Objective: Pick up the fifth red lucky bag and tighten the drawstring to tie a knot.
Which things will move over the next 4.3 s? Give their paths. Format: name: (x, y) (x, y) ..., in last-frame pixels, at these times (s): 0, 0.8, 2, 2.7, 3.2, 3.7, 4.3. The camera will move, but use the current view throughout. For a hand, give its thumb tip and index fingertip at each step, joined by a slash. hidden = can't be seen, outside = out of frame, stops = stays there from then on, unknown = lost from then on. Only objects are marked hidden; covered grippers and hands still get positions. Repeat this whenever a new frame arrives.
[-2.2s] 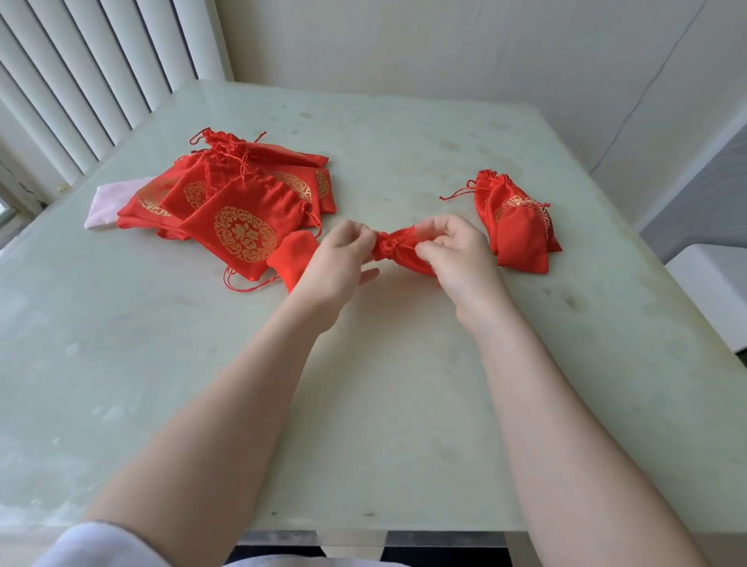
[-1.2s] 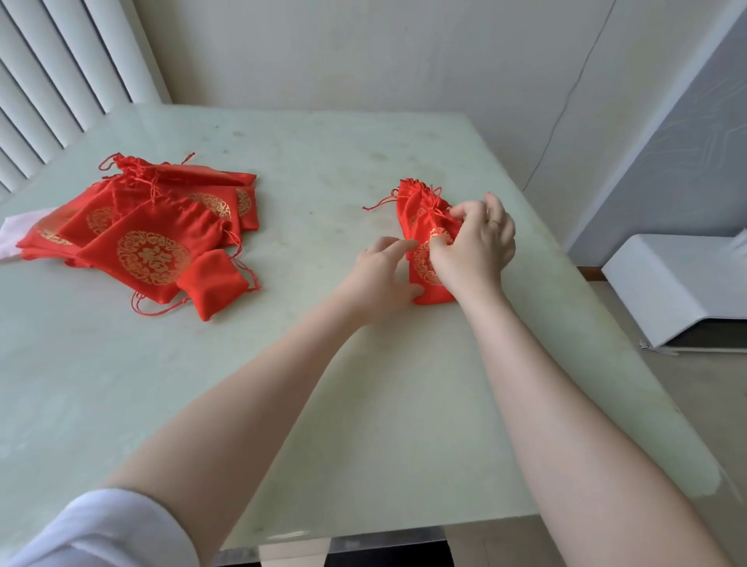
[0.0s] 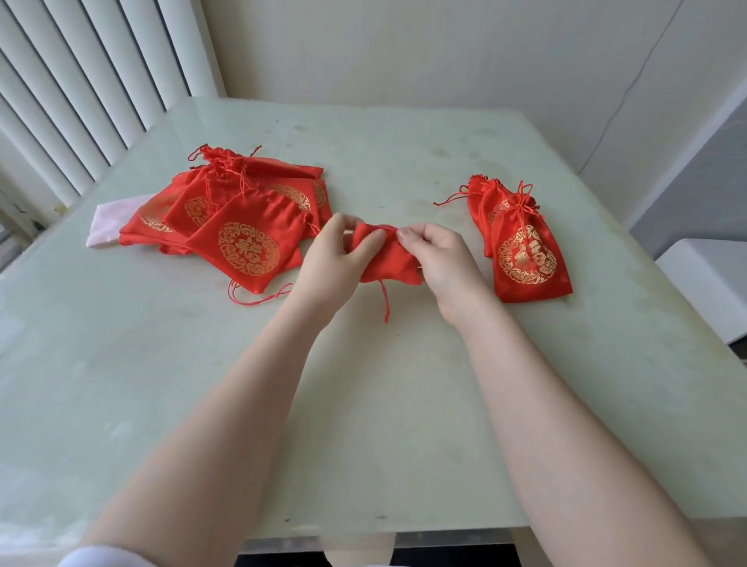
small plain red drawstring pouch: (385, 255) (392, 260) (381, 282) (386, 280) (391, 291) (397, 284) (411, 276)
left hand: (380, 229)/(372, 234) (367, 239)/(354, 265) (365, 222)/(382, 258) (379, 268)/(379, 286) (405, 279)/(392, 305) (382, 255)/(392, 274) (386, 258)/(389, 264)
right hand: (398, 231)/(395, 240) (465, 208)/(468, 224) (384, 269)/(383, 278) (425, 236)/(412, 225) (390, 241)/(363, 217) (391, 272)/(381, 275) (402, 241)/(392, 276)

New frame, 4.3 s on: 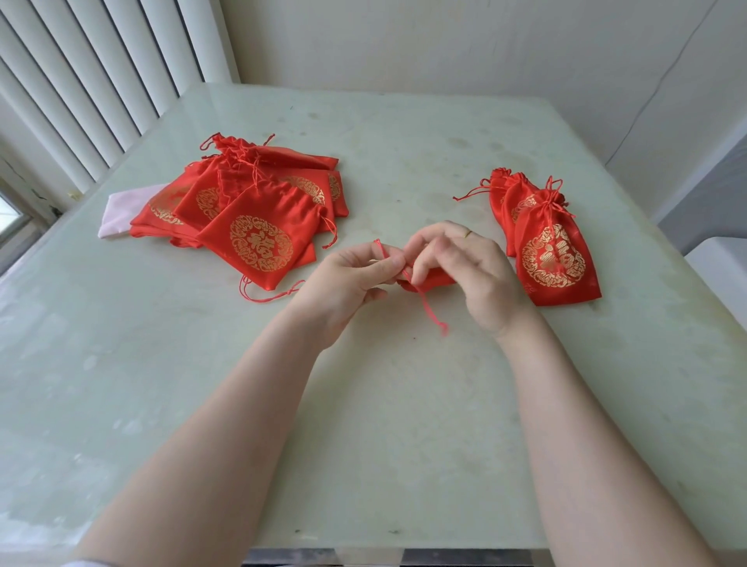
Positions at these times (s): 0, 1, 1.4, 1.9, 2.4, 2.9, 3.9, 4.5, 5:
small plain red drawstring pouch: (431, 278) (411, 288) (407, 287) (399, 294) (402, 285) (419, 270) (407, 300) (416, 304) (427, 313)
left hand: (404, 258)/(407, 264) (390, 257)/(391, 259) (395, 258)/(397, 257) (404, 267)/(408, 269) (390, 251)/(396, 254) (366, 221)/(378, 232) (420, 259)/(424, 264) (398, 259)/(397, 278) (422, 275)/(417, 304)
right hand: (422, 241)/(410, 278) (404, 263)/(396, 274) (392, 266)/(392, 261) (425, 256)/(431, 250) (434, 259)/(444, 287) (477, 225)/(484, 233) (423, 234)/(421, 245) (440, 226)/(429, 215) (406, 234)/(398, 210)

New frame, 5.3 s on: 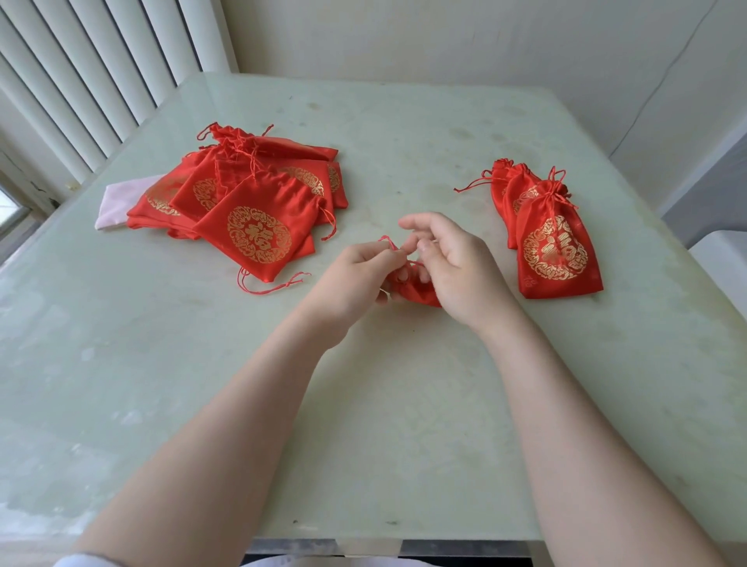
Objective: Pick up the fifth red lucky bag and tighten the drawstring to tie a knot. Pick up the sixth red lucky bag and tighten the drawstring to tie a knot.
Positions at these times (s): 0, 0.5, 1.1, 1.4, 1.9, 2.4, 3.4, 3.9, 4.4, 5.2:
small plain red drawstring pouch: (418, 288) (411, 282) (388, 257) (390, 254) (396, 273) (402, 255) (496, 277) (560, 285) (579, 286) (579, 286)
red drawstring bag with gold emblem: (260, 228) (260, 228) (260, 228) (260, 228) (260, 228) (260, 228) (260, 228) (260, 228) (260, 228) (358, 219)
left hand: (404, 254)/(405, 276) (396, 246)/(408, 267) (390, 252)/(391, 257) (396, 250)/(400, 246) (405, 252)/(402, 250) (371, 244)/(364, 251) (461, 251)/(475, 257) (520, 290)/(537, 284) (326, 247)/(344, 237) (347, 265)/(350, 267)
right hand: (418, 239)/(395, 222) (400, 256)/(400, 247) (413, 245)/(406, 250) (410, 249)/(403, 260) (412, 250)/(407, 254) (426, 251)/(446, 234) (477, 239)/(474, 222) (565, 266)/(579, 250) (369, 251)/(363, 246) (374, 196)/(360, 202)

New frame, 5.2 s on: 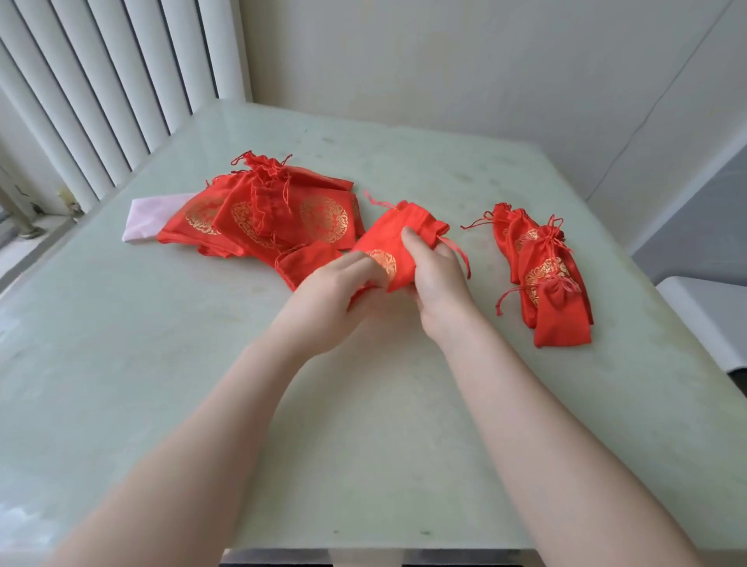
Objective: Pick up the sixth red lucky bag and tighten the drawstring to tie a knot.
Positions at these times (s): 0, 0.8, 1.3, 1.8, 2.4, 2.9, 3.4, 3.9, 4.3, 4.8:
red drawstring bag with gold emblem: (391, 249) (451, 291) (443, 278) (431, 276) (431, 298) (452, 262) (440, 278) (442, 294) (444, 304) (434, 291)
left hand: (380, 290)/(379, 291) (421, 210)/(420, 218) (396, 287)/(404, 293) (362, 284)/(356, 290) (410, 249)/(417, 256) (435, 287)/(448, 282) (419, 273)/(423, 276) (437, 295)/(430, 313) (442, 294)/(433, 317) (431, 278)/(426, 313)
right hand: (401, 229)/(388, 233) (501, 208)/(471, 223) (474, 259)/(456, 289) (522, 270)/(525, 297) (429, 262)/(413, 280) (466, 250)/(461, 269) (467, 250)/(436, 270) (483, 243)/(456, 270) (455, 256)/(426, 254) (437, 288)/(430, 289)

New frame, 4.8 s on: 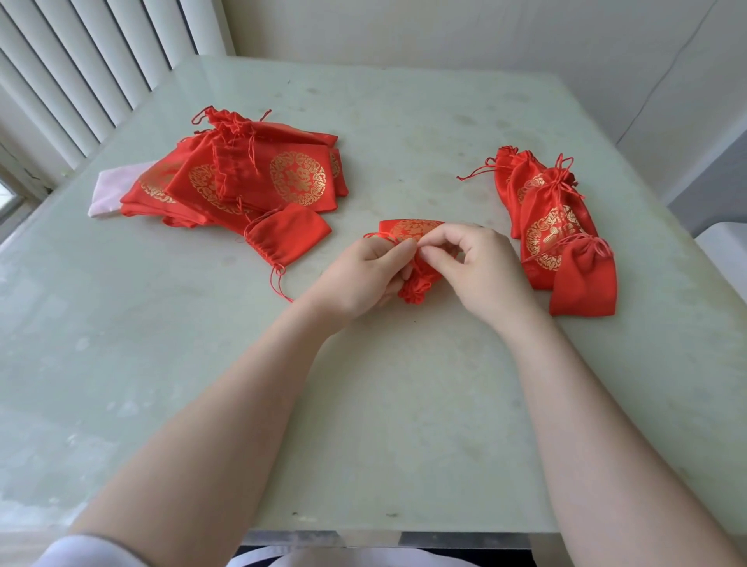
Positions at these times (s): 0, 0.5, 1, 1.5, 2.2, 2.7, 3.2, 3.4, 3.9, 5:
red drawstring bag with gold emblem: (412, 253) (392, 225) (396, 218) (404, 245) (411, 250) (413, 258) (408, 261) (412, 262) (424, 250) (408, 264)
left hand: (412, 237)/(404, 277) (404, 237)/(405, 272) (419, 248)/(424, 262) (408, 260)/(406, 260) (396, 261)/(398, 256) (412, 255)/(404, 253) (414, 277)/(408, 274) (412, 280)/(402, 279) (390, 244)/(384, 272) (412, 246)/(411, 264)
right hand: (419, 249)/(411, 250) (418, 248)/(410, 253) (417, 260)/(407, 246) (413, 271)/(413, 271) (414, 268)/(413, 271) (411, 275)/(406, 265) (425, 266)/(426, 268) (435, 267)/(444, 284) (456, 217)/(465, 243) (424, 226)/(415, 234)

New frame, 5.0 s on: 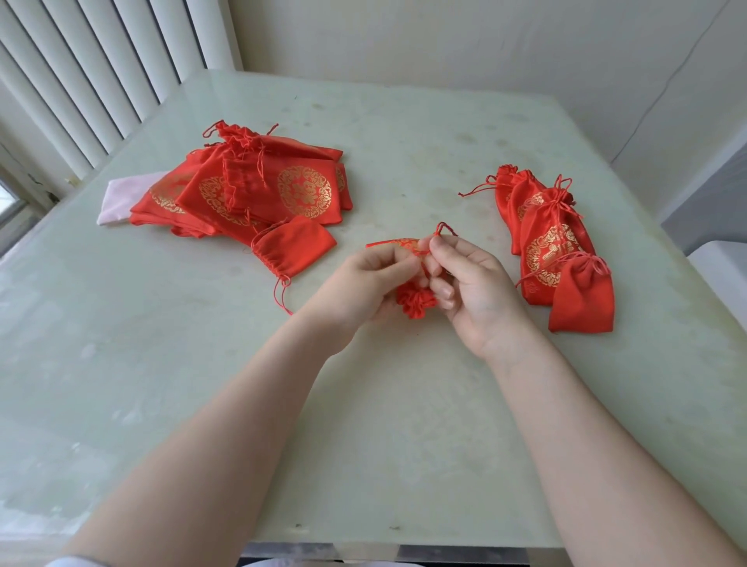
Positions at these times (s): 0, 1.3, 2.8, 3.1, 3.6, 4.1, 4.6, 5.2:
red drawstring bag with gold emblem: (412, 278) (423, 293) (419, 271) (420, 272) (416, 264) (420, 258) stops
left hand: (416, 261)/(416, 279) (410, 266)/(410, 291) (407, 267)/(408, 255) (401, 267)/(405, 256) (392, 258)/(402, 251) (426, 267)/(416, 259) (414, 259)/(406, 263) (385, 256)/(379, 256)
right hand: (428, 242)/(419, 250) (422, 244)/(416, 210) (417, 261)/(412, 252) (412, 270)/(408, 262) (420, 263)/(411, 272) (421, 260)/(420, 270) (419, 268)/(419, 271) (434, 262)/(432, 252)

